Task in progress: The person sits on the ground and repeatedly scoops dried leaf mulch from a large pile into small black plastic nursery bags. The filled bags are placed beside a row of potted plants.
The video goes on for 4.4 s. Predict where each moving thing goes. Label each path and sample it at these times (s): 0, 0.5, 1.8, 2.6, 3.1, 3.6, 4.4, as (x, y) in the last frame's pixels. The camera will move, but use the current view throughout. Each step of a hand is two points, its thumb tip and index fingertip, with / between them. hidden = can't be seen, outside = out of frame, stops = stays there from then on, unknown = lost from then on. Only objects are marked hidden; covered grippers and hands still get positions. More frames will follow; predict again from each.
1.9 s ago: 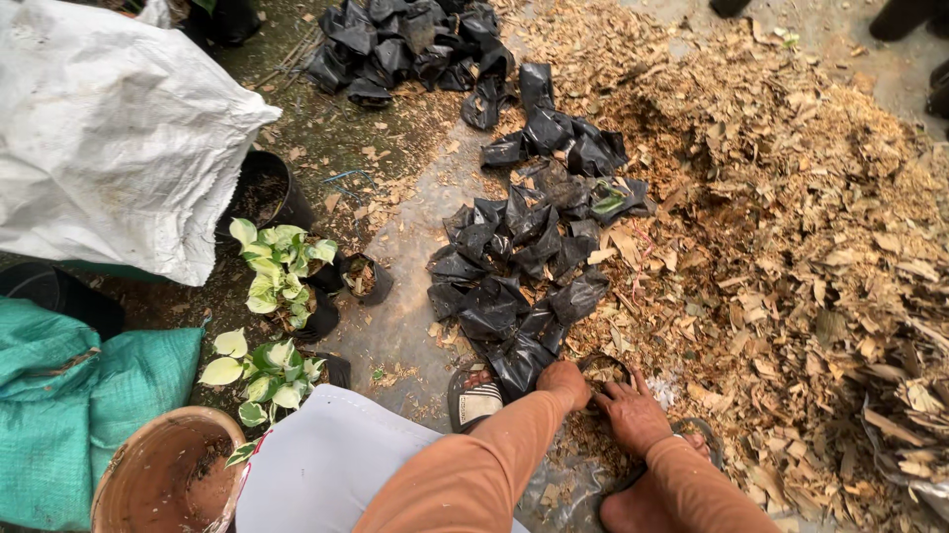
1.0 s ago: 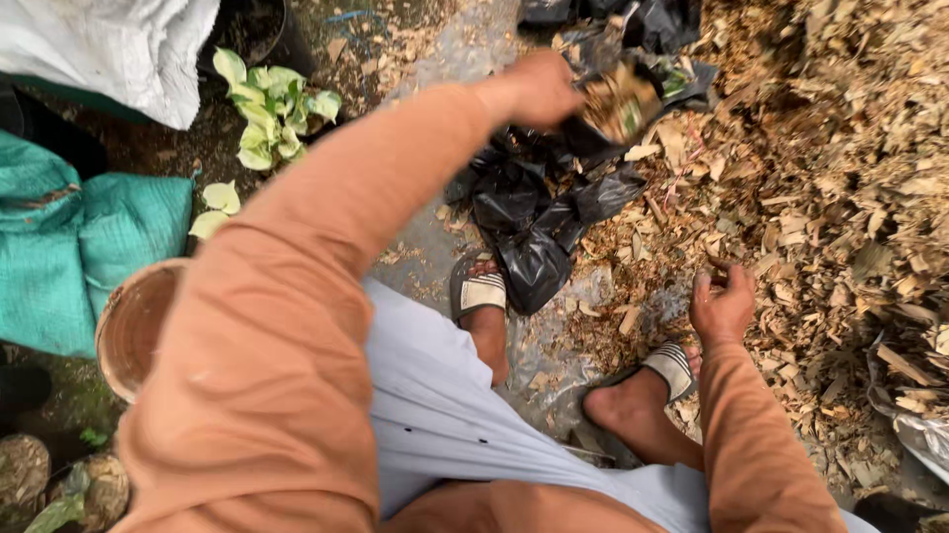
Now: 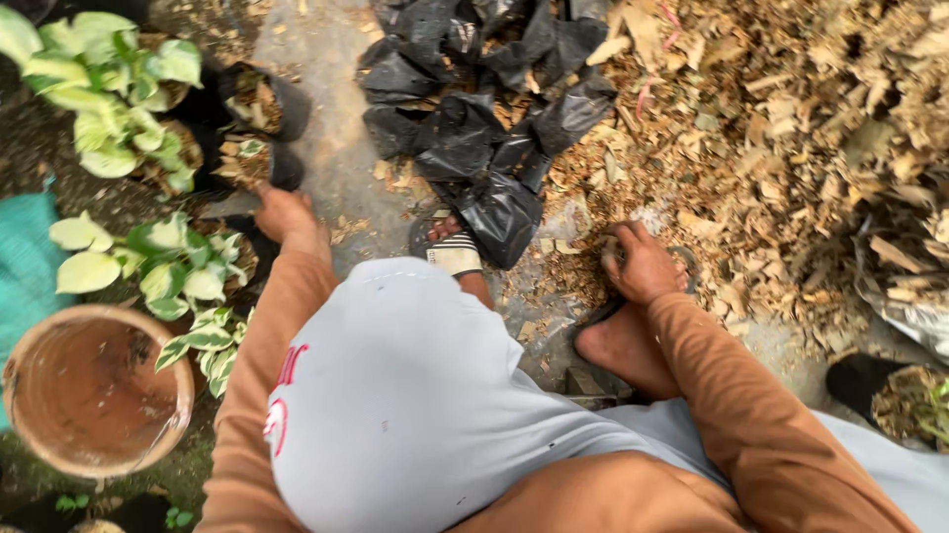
black plastic nursery bag: (574, 111) (586, 111) (566, 210) (567, 210) (573, 190) (573, 209) (576, 198)
handful of dried leaf mulch: hidden hidden hidden (601, 156) (596, 218) (621, 224) (584, 179)
left hand: (262, 178)/(281, 186) (500, 130)/(503, 106) (534, 227)/(548, 206) (534, 228)/(553, 203) (546, 214)/(556, 178) (555, 233)/(561, 192) (557, 215)/(558, 200)
right hand: (607, 254)/(612, 228) (598, 142)/(598, 116) (682, 12)/(690, 24) (609, 173)/(610, 136) (596, 248)/(606, 189) (639, 213)/(638, 204) (587, 210)/(599, 197)

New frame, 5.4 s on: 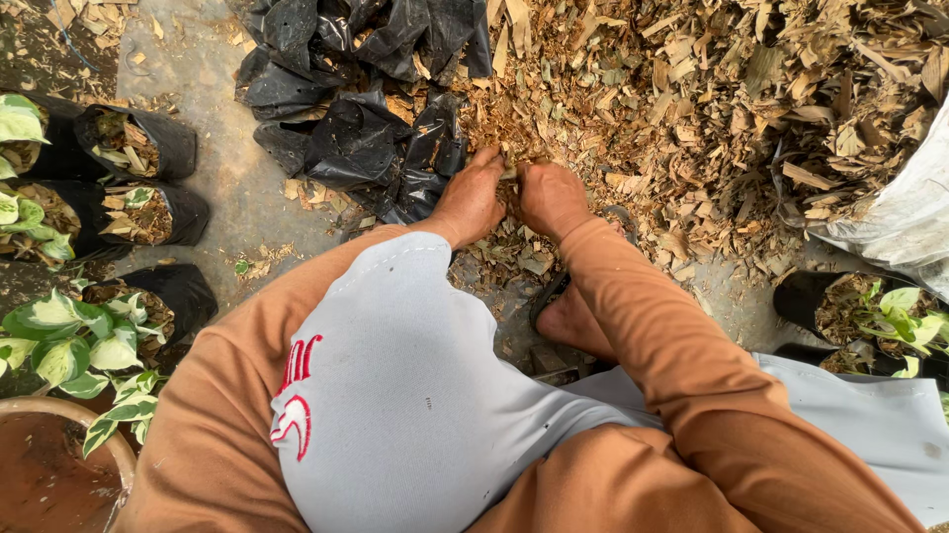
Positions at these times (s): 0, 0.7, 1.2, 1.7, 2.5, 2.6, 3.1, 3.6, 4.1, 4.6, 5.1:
black plastic nursery bag: (507, 190) (506, 195) (504, 157) (509, 207) (499, 200) (497, 202) (507, 193) (503, 195) (504, 194) (502, 178) (501, 179)
left hand: (489, 207)/(496, 170) (487, 218)/(501, 167) (484, 182)/(486, 125) (484, 208)/(493, 179) (486, 216)/(495, 177) (486, 216)/(496, 175) (498, 213)/(497, 183) (474, 204)/(492, 166) (475, 209)/(491, 167) (474, 189)/(492, 161) (470, 195)/(491, 167)
right hand: (514, 196)/(520, 179) (521, 236)/(496, 204) (511, 278)/(476, 255) (560, 243)/(540, 203) (525, 212)/(522, 178) (514, 211)/(506, 193) (565, 240)/(554, 209) (559, 196)/(547, 185) (505, 251)/(488, 201) (503, 246)/(489, 196) (512, 237)/(487, 200)

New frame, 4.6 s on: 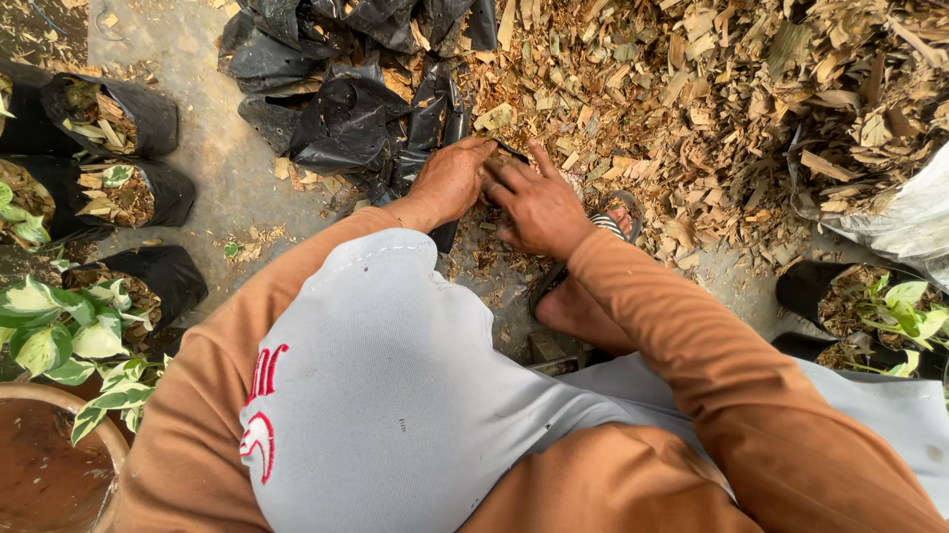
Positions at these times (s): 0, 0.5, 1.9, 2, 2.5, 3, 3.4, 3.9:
black plastic nursery bag: (501, 160) (500, 162) (491, 120) (462, 101) (195, 145) (182, 121) stops
black plastic nursery bag: (267, 120) (267, 120) (267, 120) (267, 120) (267, 120) (267, 120) (272, 109) (279, 95)
left hand: (472, 170)/(492, 141) (468, 177)/(490, 147) (457, 135)/(462, 104) (422, 117)/(428, 79) (200, 166)/(167, 155) (226, 153)/(184, 126) (290, 102)/(280, 97) (231, 79)/(243, 56)
right hand: (501, 231)/(487, 179) (510, 222)/(486, 182) (565, 103)/(559, 123) (580, 109)/(573, 126) (553, 207)/(557, 201) (530, 227)/(532, 211) (514, 260)/(483, 255) (504, 163)/(476, 139)

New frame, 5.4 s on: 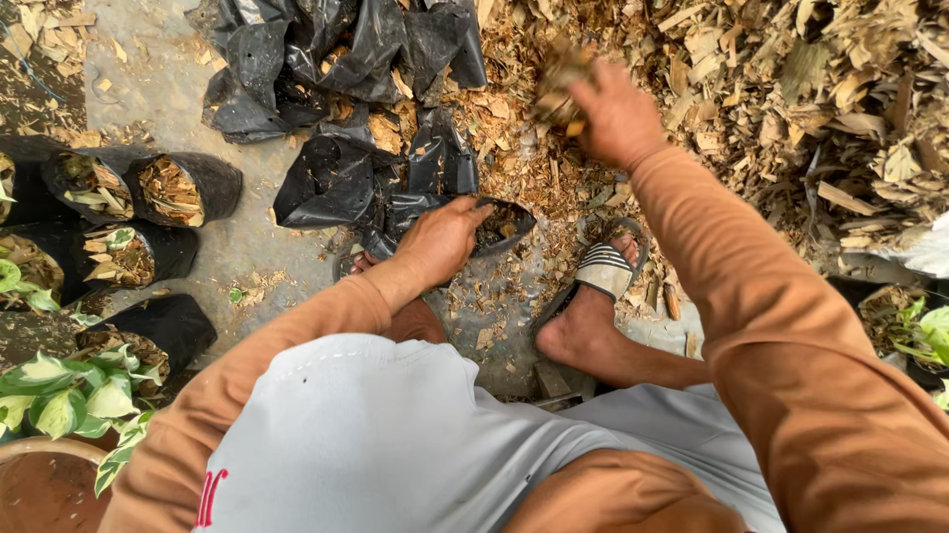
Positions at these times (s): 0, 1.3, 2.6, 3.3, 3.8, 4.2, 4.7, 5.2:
black plastic nursery bag: (497, 227) (513, 207) (504, 185) (501, 189) (488, 202) (477, 214) (497, 217) (482, 214)
left hand: (463, 232)/(489, 204) (499, 231)/(510, 172) (498, 215)/(499, 154) (492, 207)/(496, 151) (467, 202)/(466, 175) (441, 228)/(463, 192) (462, 225)/(474, 194) (453, 228)/(460, 205)
right hand: (577, 131)/(559, 83) (518, 218)/(521, 197) (510, 199)/(513, 178) (501, 258)/(482, 207) (546, 184)/(577, 131) (523, 120)/(540, 75) (535, 233)/(531, 180) (531, 267)/(521, 209)

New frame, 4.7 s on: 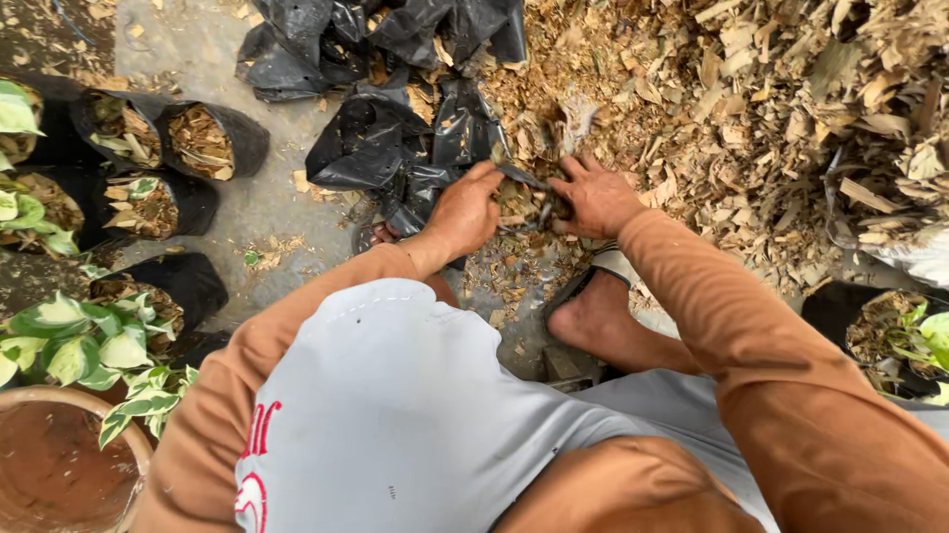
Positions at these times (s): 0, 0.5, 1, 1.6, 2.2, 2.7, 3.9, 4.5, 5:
black plastic nursery bag: (519, 198) (503, 195) (504, 191) (489, 180) (501, 189) (507, 190) stops
left hand: (485, 203)/(499, 173) (475, 206)/(483, 184) (478, 207)/(492, 167) (478, 208)/(483, 155) (481, 210)/(483, 184) (473, 188)/(489, 164) (478, 207)/(503, 166) (496, 234)/(498, 228) (495, 216)/(493, 204)
right hand: (554, 218)/(553, 166) (547, 252)/(541, 194) (561, 173)/(534, 165) (502, 199)/(492, 190) (589, 186)/(618, 156) (568, 247)/(559, 214) (501, 246)/(487, 195) (538, 243)/(525, 229) (520, 238)/(524, 218)

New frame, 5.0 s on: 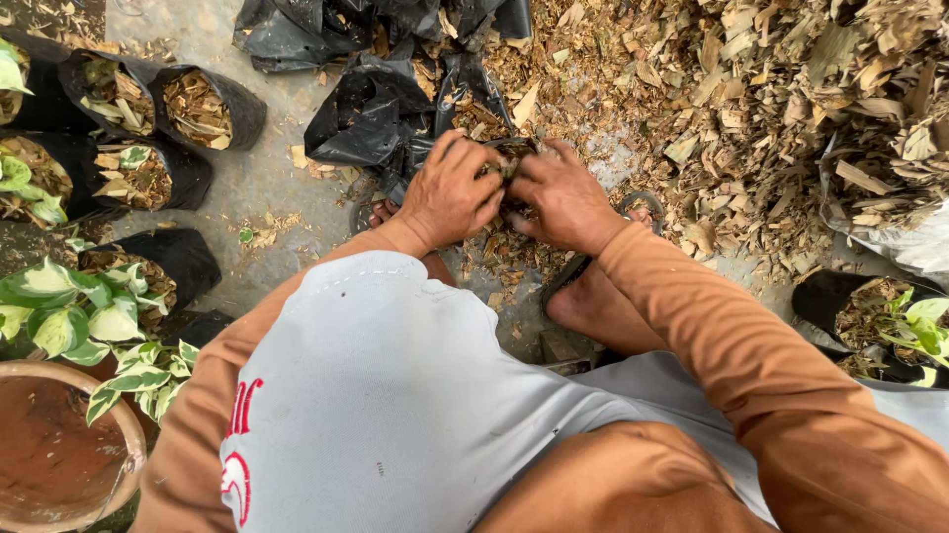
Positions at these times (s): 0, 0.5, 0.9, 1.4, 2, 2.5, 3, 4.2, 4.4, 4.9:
black plastic nursery bag: (509, 170) (499, 171) (429, 107) (231, 173) (224, 192) stops
black plastic nursery bag: (472, 98) (472, 98) (472, 98) (472, 98) (472, 98) (496, 109) (521, 149) (484, 161) stops
left hand: (495, 193)/(493, 180) (471, 171)/(487, 158) (377, 142)/(382, 103) (225, 215)/(189, 195) (266, 225)/(214, 208) (466, 148)/(468, 117) (503, 161)/(495, 163) (460, 188)/(475, 159) stops
right hand: (519, 217)/(522, 197) (532, 201)/(521, 172) (592, 190)/(592, 167) (574, 205)/(567, 186) (549, 217)/(544, 192) (531, 132)/(530, 122) (543, 176)/(554, 166) outside outside (621, 49)/(647, 26)

